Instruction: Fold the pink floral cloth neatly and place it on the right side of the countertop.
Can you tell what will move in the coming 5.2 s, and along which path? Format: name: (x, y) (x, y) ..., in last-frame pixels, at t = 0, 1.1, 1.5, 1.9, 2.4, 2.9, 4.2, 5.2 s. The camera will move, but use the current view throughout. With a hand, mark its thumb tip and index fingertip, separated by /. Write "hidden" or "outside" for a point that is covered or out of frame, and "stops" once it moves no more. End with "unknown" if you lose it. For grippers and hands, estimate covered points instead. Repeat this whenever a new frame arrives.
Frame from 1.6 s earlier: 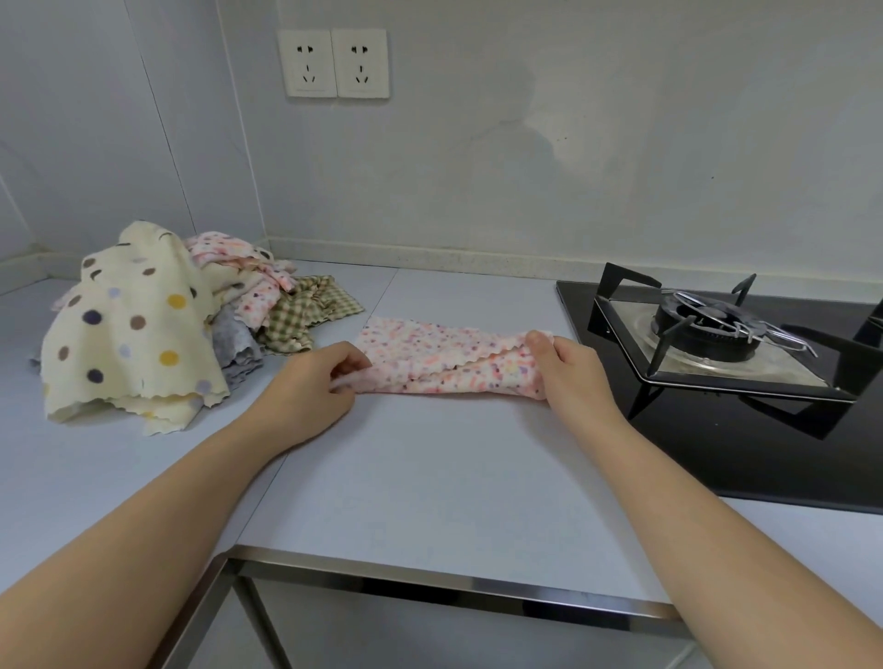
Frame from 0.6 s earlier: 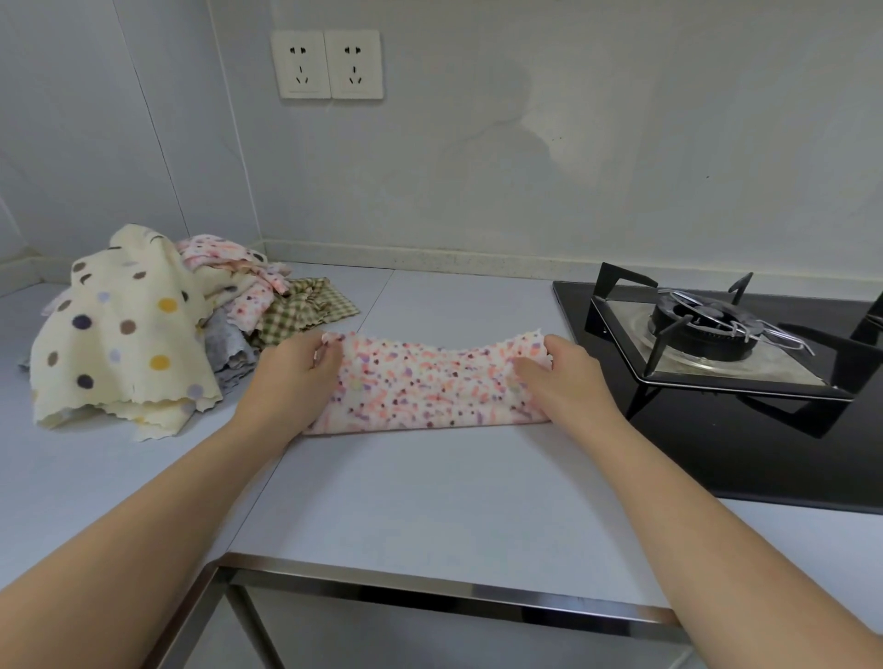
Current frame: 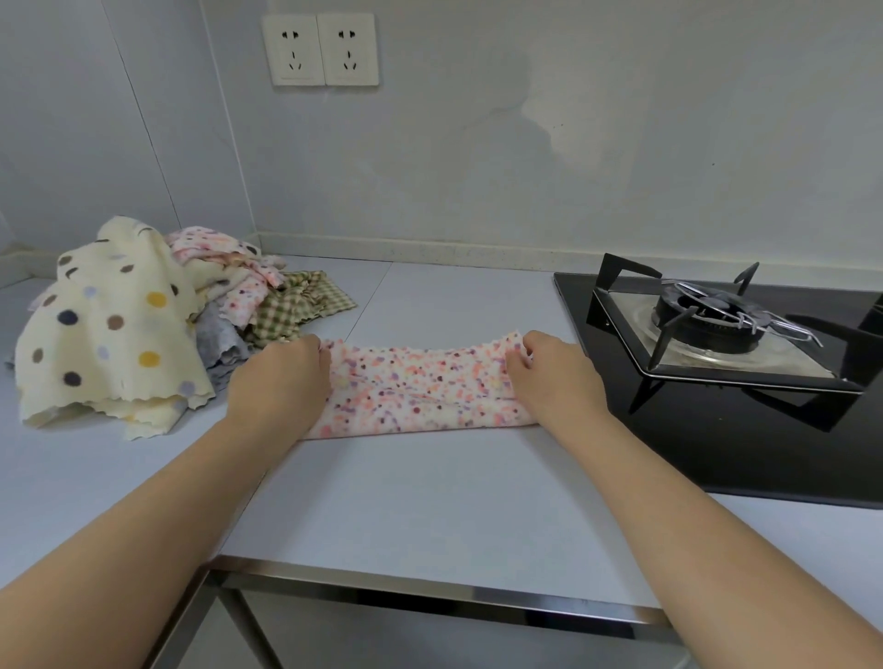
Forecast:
pink floral cloth: (425, 392) (430, 395) (411, 406) (428, 364) (429, 352) (432, 380) (439, 399) (423, 358)
left hand: (315, 343)/(302, 365) (339, 343)/(326, 326) (343, 339)/(347, 361) (385, 372)/(386, 379) (407, 387)/(401, 391) (364, 383)/(375, 348) (396, 372)/(377, 368) (383, 345)/(398, 351)
right hand: (517, 348)/(533, 370) (516, 333)/(516, 320) (494, 355)/(480, 349) (487, 377)/(456, 346) (455, 396)/(428, 345) (476, 385)/(438, 369) (477, 347)/(474, 348) (466, 364)/(474, 358)

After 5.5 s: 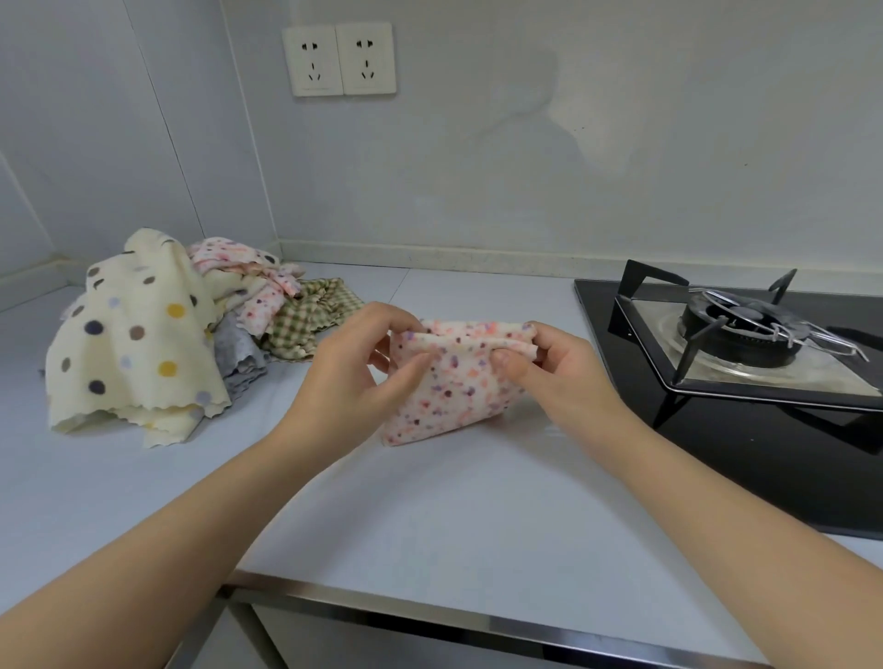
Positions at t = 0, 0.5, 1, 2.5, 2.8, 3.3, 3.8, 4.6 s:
pink floral cloth: (458, 379) (446, 387) (449, 391) (490, 402) (467, 406) (463, 406) (457, 419) outside
left hand: (429, 353)/(426, 334) (430, 341)/(420, 342) (427, 336)/(419, 339) (436, 342)/(436, 337) (413, 335)/(407, 369) (412, 324)/(381, 379) (400, 338)/(407, 371) (797, 176)/(832, 240)
right hand: (491, 354)/(492, 356) (478, 381)/(476, 360) (486, 361)/(498, 360) (511, 323)/(522, 304) (496, 346)/(493, 348) (504, 328)/(493, 354) (481, 364)/(488, 355) outside

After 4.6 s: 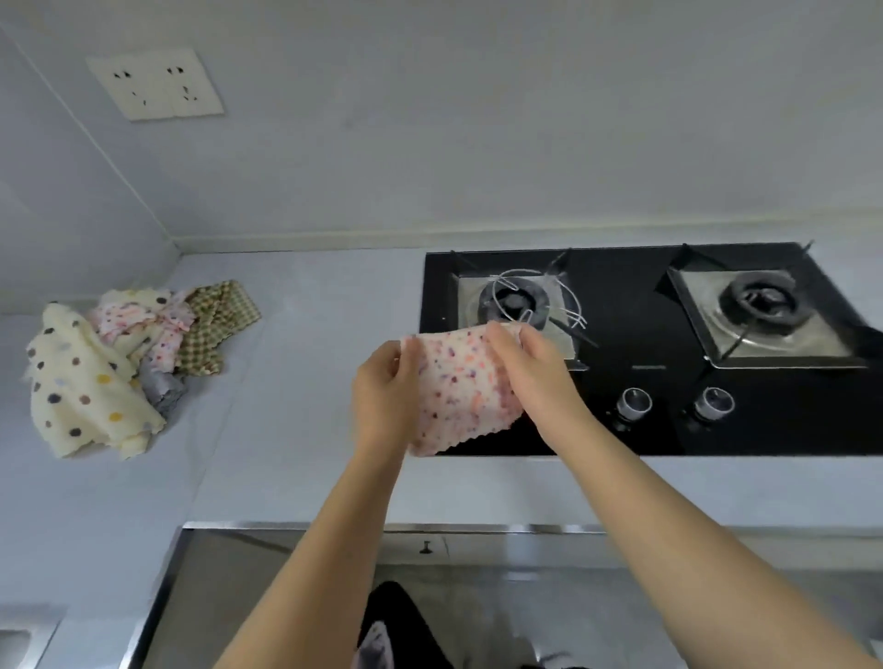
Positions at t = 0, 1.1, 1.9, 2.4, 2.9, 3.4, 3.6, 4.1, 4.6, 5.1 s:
pink floral cloth: (462, 386) outside outside outside outside outside outside outside hidden hidden
left hand: (410, 335)/(417, 376) outside outside outside outside outside outside outside outside (563, 405)/(563, 391)
right hand: (489, 327)/(481, 349) outside outside outside outside outside outside outside outside (609, 364)/(586, 365)

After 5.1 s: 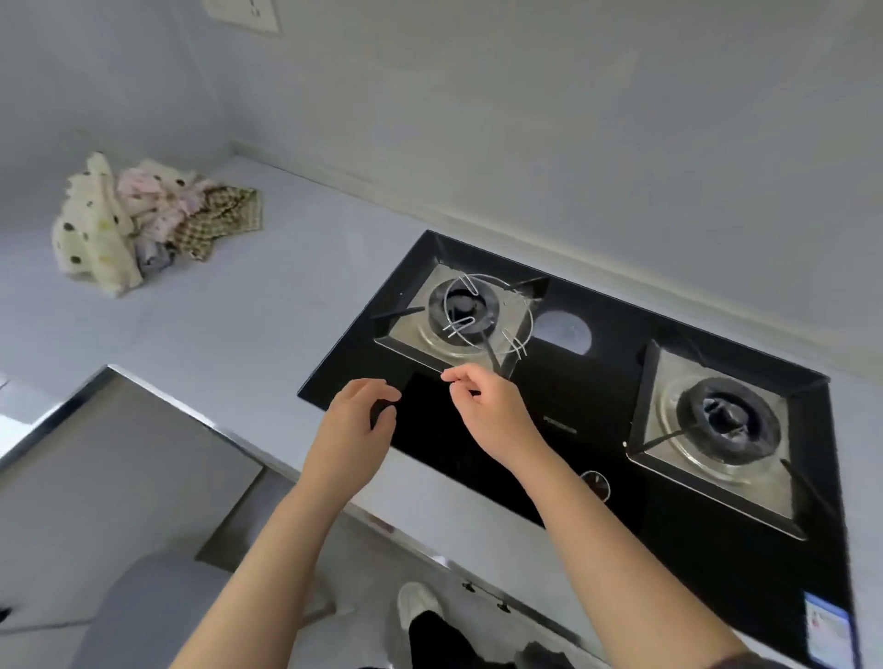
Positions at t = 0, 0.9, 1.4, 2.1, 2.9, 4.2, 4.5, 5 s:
pink floral cloth: (159, 204) (140, 192) (141, 207) (215, 300) (216, 292) (223, 309) stops
cream polka-dot cloth: (94, 228) (55, 194) (64, 223) (84, 247) stops
left hand: (387, 400)/(400, 388) (139, 195)/(129, 175) (141, 212)/(133, 192) (144, 265)/(118, 214) (237, 299)/(234, 292) (222, 301)/(235, 296) (224, 291)/(215, 301) (230, 300)/(245, 278)
right hand: (456, 384)/(439, 376) (161, 196)/(173, 183) (167, 200)/(157, 193) (290, 299)/(283, 280) (273, 289)/(268, 305) (272, 294)/(272, 297) (267, 293)/(276, 302) (257, 295)/(268, 300)

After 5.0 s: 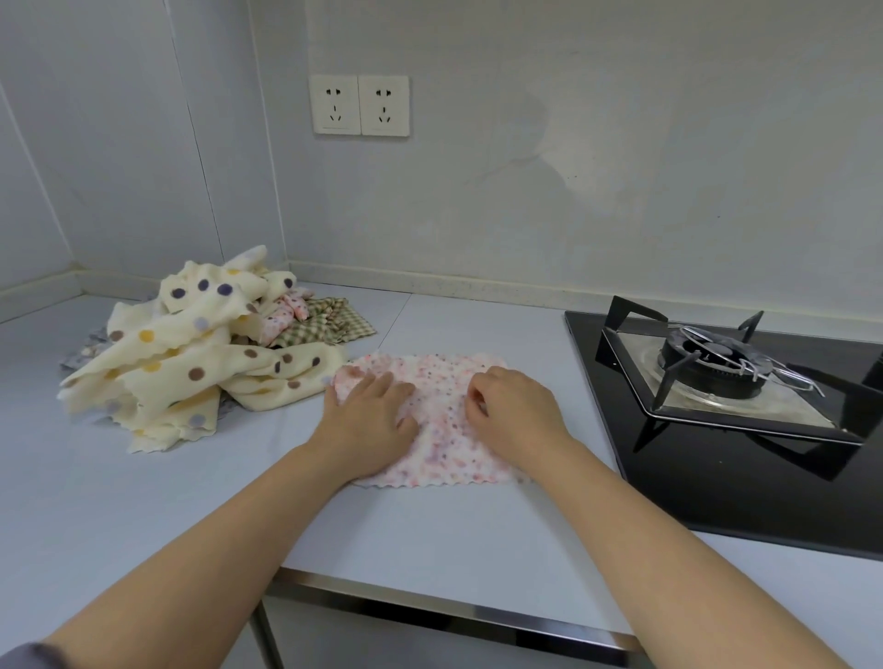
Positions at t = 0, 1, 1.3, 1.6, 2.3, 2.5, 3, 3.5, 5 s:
pink floral cloth: (439, 421) (447, 375) (457, 368) (453, 403) (441, 411) (441, 413) (444, 411) (439, 406) (450, 384)
left hand: (411, 412)/(411, 382) (362, 392)/(385, 378) (366, 347)/(361, 379) (384, 371)/(384, 375) (363, 361)/(351, 375) (357, 367)/(344, 389) (361, 368)/(347, 352) (426, 412)/(421, 377) (408, 372)/(405, 384)
right hand: (470, 388)/(475, 397) (529, 390)/(503, 361) (541, 356)/(528, 344) (528, 369)/(534, 380) (527, 368)/(534, 392) (526, 372)/(531, 384) (534, 375)/(532, 376) (450, 414)/(451, 381) (470, 427)/(443, 361)

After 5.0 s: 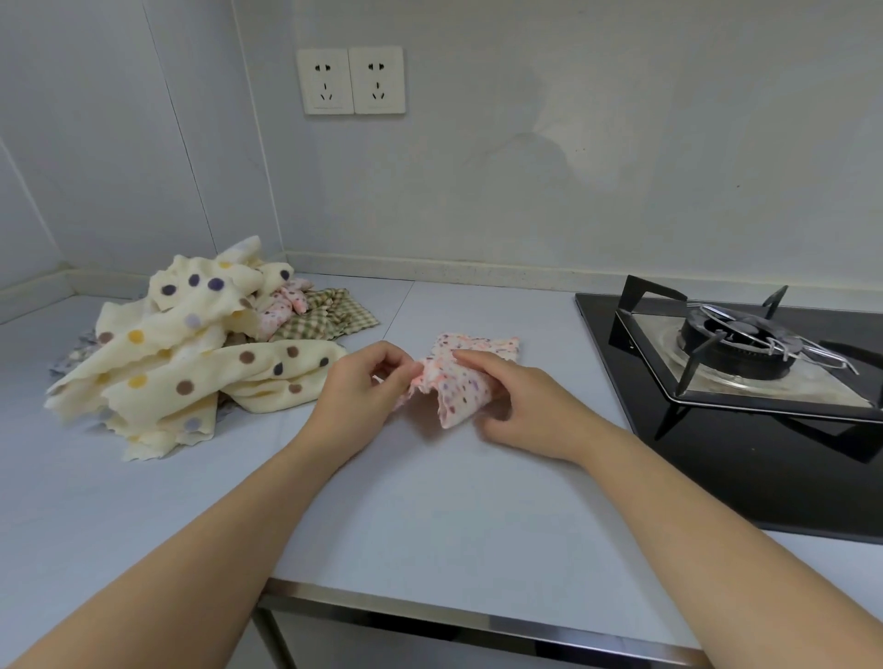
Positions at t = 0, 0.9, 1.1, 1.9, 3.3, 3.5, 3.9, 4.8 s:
pink floral cloth: (461, 377) (477, 376) (474, 383) (475, 400) (488, 393) (485, 403) (490, 408) (461, 392)
left hand: (415, 365)/(413, 378) (430, 409)/(454, 371) (422, 383)/(420, 402) (463, 425)/(469, 418) (444, 366)/(441, 353) (449, 382)/(442, 369) (461, 419)/(452, 410) (439, 358)/(404, 352)
right hand: (483, 420)/(452, 352) (499, 353)/(476, 362) (509, 360)/(485, 370) (549, 378)/(518, 340) (515, 317)/(515, 330) (512, 323)/(513, 337) (518, 315)/(518, 326) (498, 317)/(493, 335)

